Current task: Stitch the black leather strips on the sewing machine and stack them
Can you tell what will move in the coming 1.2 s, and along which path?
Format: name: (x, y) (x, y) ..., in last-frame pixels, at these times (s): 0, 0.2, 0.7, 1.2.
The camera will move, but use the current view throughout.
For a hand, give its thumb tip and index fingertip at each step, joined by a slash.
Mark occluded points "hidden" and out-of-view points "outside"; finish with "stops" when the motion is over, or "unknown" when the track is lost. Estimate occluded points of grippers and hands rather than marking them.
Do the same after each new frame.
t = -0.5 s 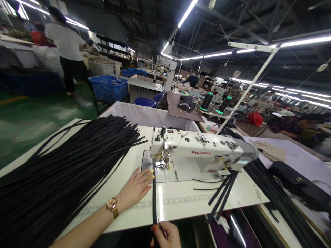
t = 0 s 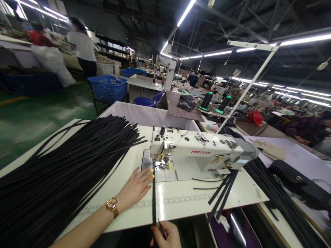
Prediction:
black leather strip: (154, 194) (154, 193) (154, 186) (154, 173)
small thread snips: (161, 227) (161, 226) (164, 228) (172, 197)
right hand: (153, 224)/(153, 239) (153, 224)/(153, 240) (157, 222)/(153, 235) (174, 196)/(170, 194)

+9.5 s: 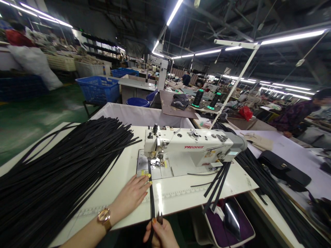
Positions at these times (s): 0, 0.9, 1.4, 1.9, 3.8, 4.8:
black leather strip: (152, 198) (151, 198) (151, 196) (150, 180) hidden hidden
black leather strip: hidden hidden hidden hidden (151, 219) (153, 204)
small thread snips: (160, 218) (160, 218) (160, 224) (225, 213) (161, 234) (153, 172)
left hand: (146, 191)/(152, 184) (146, 191)/(152, 184) (146, 192)/(152, 184) (146, 195)/(150, 184) (146, 179)/(150, 169) (143, 175)/(149, 169)
right hand: (155, 218)/(147, 229) (155, 217)/(147, 228) (155, 224)/(148, 237) (220, 209)/(216, 207) (153, 234)/(149, 223) (150, 177)/(146, 178)

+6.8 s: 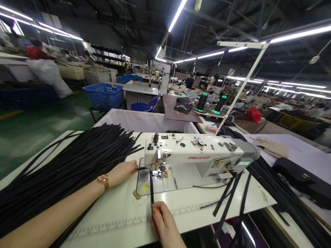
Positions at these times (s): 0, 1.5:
black leather strip: (152, 194) (156, 219)
left hand: (138, 168)/(136, 170) (135, 178)/(136, 181)
right hand: (154, 208)/(152, 211) (141, 174)/(140, 179)

